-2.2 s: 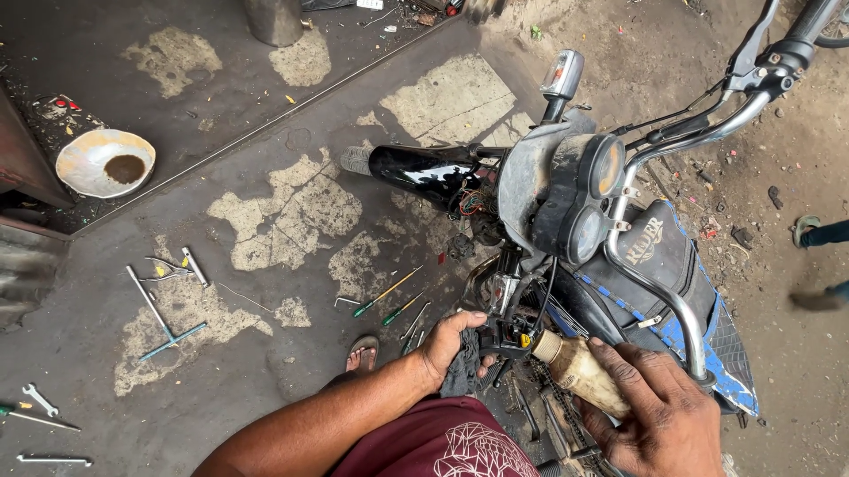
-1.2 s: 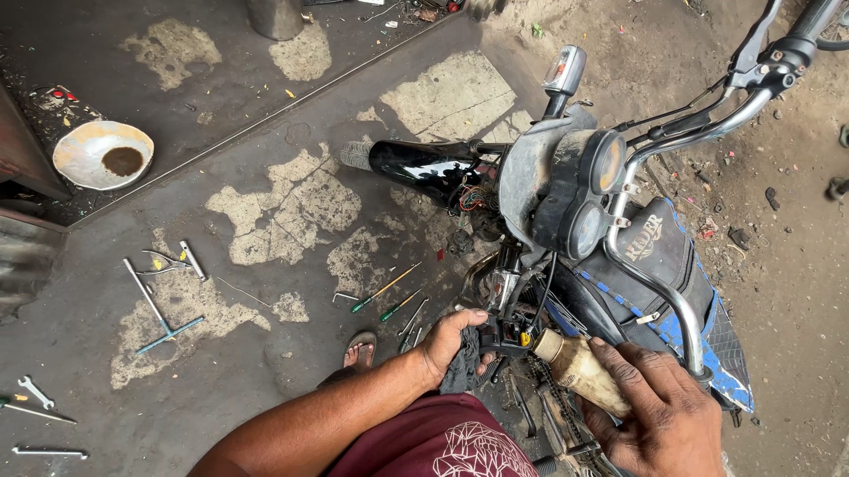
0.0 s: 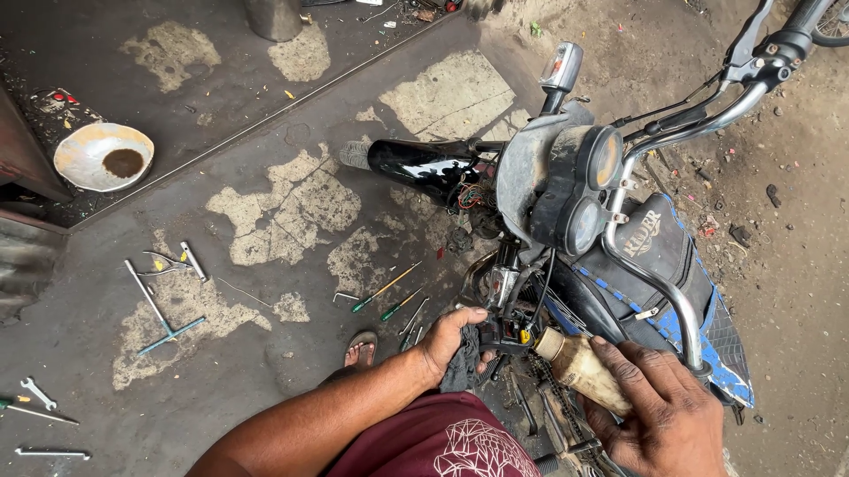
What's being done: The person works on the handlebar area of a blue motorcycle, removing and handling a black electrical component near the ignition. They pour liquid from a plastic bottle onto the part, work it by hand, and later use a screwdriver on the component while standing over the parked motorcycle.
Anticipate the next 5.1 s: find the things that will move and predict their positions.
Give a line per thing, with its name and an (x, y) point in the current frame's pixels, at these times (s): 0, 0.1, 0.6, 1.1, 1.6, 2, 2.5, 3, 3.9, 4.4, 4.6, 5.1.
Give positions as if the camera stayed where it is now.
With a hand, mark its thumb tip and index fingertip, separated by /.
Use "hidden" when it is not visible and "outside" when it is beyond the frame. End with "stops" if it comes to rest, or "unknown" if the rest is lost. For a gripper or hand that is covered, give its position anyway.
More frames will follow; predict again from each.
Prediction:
left hand: (480, 309)/(497, 330) (480, 310)/(498, 331) (481, 310)/(498, 332) (482, 310)/(498, 331) (482, 310)/(498, 328) (483, 310)/(497, 326) (483, 311)/(499, 328) (483, 311)/(498, 328) (488, 333)/(503, 325) (482, 335)/(500, 319) stops

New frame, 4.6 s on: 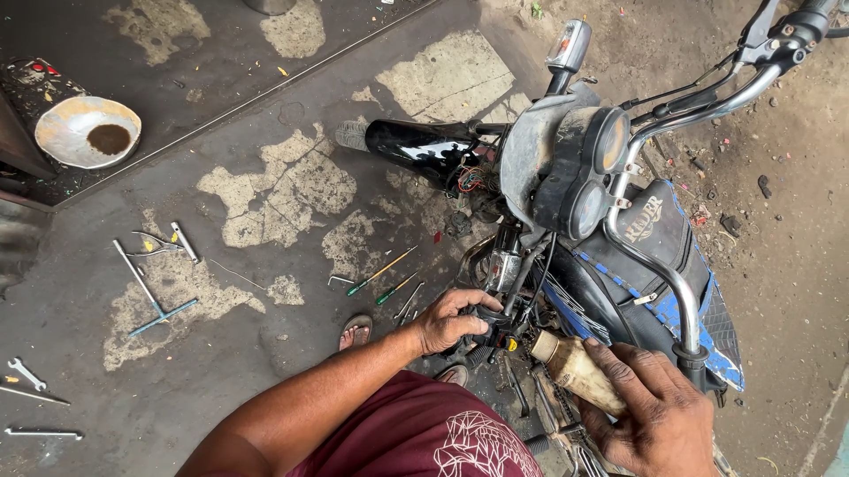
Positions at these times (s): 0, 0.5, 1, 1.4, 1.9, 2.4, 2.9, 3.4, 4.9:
dirty cream plastic bottle: (580, 371) (579, 371) (578, 373) (579, 373) (579, 373) (579, 372) (579, 372) (626, 349) (650, 224)
right hand: (586, 405)/(593, 343) (587, 407)/(592, 343) (587, 407)/(593, 347) (590, 407)/(594, 345) (590, 406)/(595, 345) (592, 410)/(593, 345) (591, 407)/(594, 344) (610, 383)/(626, 328) (649, 251)/(680, 211)

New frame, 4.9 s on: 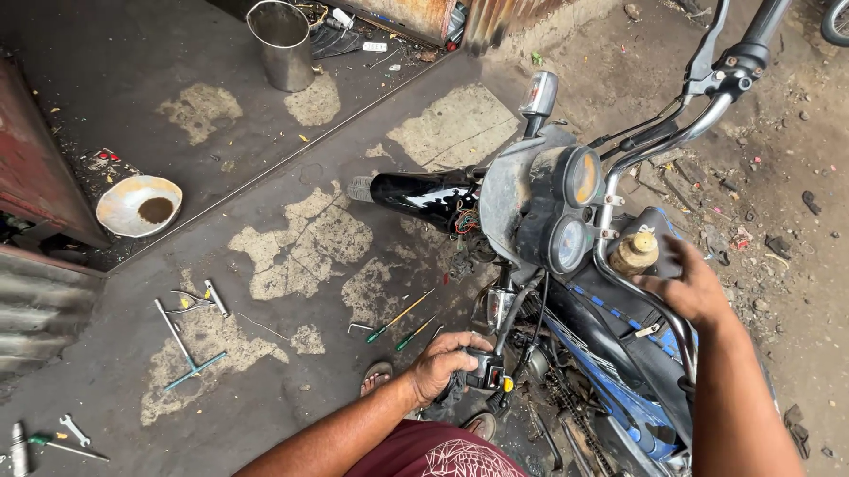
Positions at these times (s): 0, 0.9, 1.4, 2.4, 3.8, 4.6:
left hand: (470, 363)/(490, 352) (491, 358)/(493, 358) stops
right hand: (638, 282)/(666, 239) (501, 373)/(496, 354) (512, 371)/(496, 353) (511, 369)/(499, 350) (517, 373)/(501, 351) (511, 370)/(501, 350)

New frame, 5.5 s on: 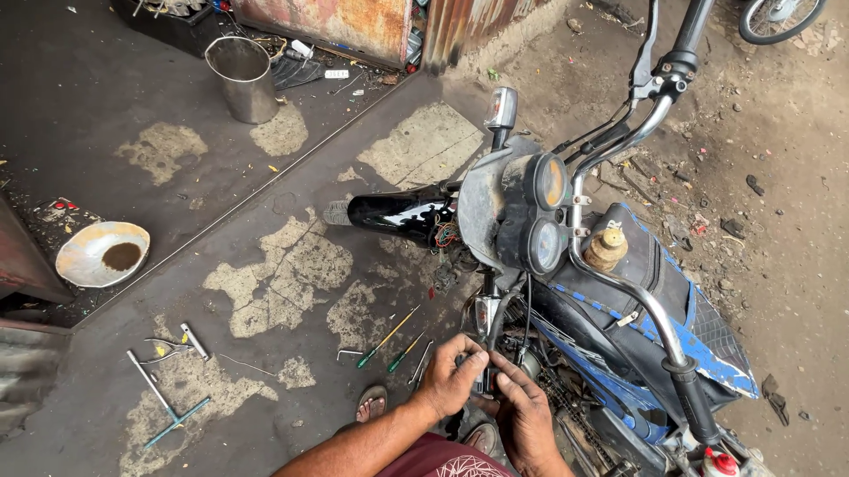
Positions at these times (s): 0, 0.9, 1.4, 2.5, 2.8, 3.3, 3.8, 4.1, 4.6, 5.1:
left hand: (484, 357)/(482, 359) (485, 354)/(482, 355) (487, 360)/(483, 360) (488, 358)/(484, 356) (493, 361)/(485, 357) (494, 364)/(486, 362) (493, 363)/(487, 361) (491, 360)/(486, 360) (501, 348)/(487, 332) (509, 345)/(501, 346)

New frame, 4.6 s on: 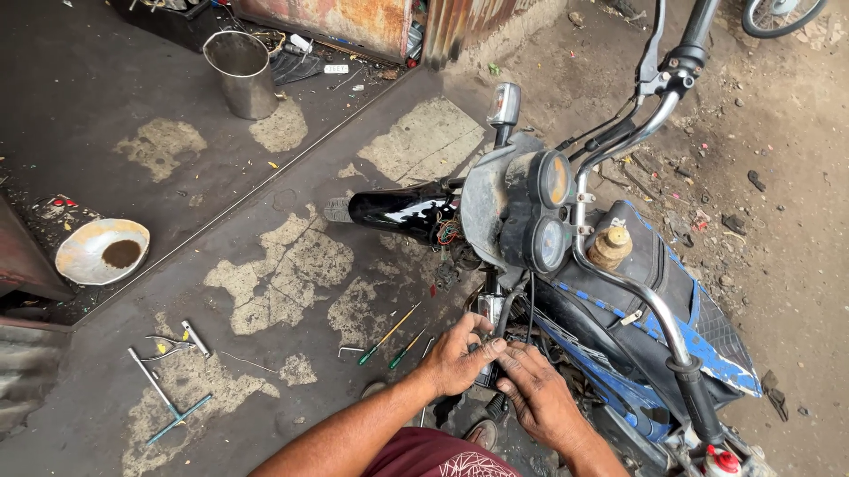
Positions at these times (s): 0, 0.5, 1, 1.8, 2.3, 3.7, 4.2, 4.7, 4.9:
black switch housing with yellow button: (488, 370) (499, 363) (496, 368) (498, 360) (498, 364) (505, 351) (507, 349) (502, 356) (503, 357)
left hand: (501, 343)/(488, 328) (510, 341)/(501, 342) (504, 341)/(497, 347) (502, 329)/(501, 342) (502, 334)/(492, 351) (502, 320)/(497, 337) (504, 321)/(500, 335) (503, 329)/(500, 340) (504, 330)/(498, 341)
right hand: (497, 384)/(493, 350) (506, 369)/(503, 345) (502, 377)/(496, 350) (497, 384)/(509, 351) (512, 373)/(514, 348) (508, 369)/(516, 340) (509, 371)/(522, 342) (516, 362)/(512, 340) (517, 362)/(512, 340)

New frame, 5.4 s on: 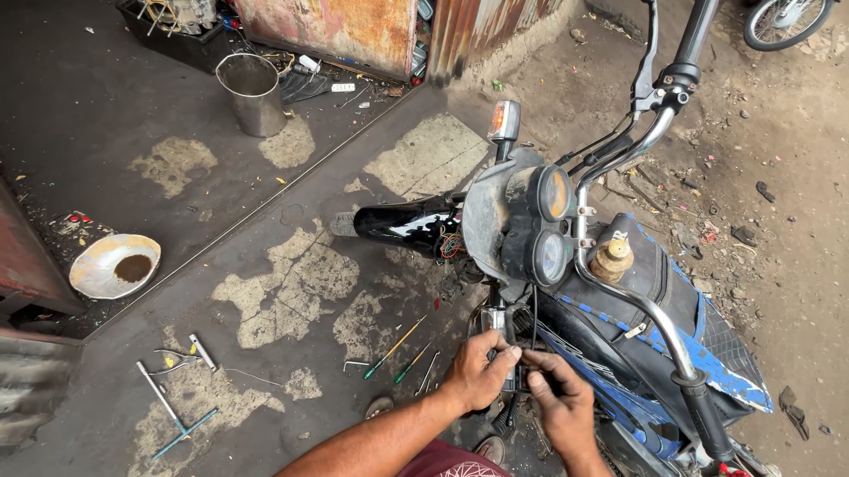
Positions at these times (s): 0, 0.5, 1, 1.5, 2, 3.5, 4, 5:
right hand: (531, 375)/(528, 354) (527, 378)/(519, 355) (535, 373)/(522, 356) (540, 370)/(520, 353) (534, 376)/(524, 354) (527, 382)/(517, 359) (522, 390)/(512, 367) (526, 388)/(514, 368)

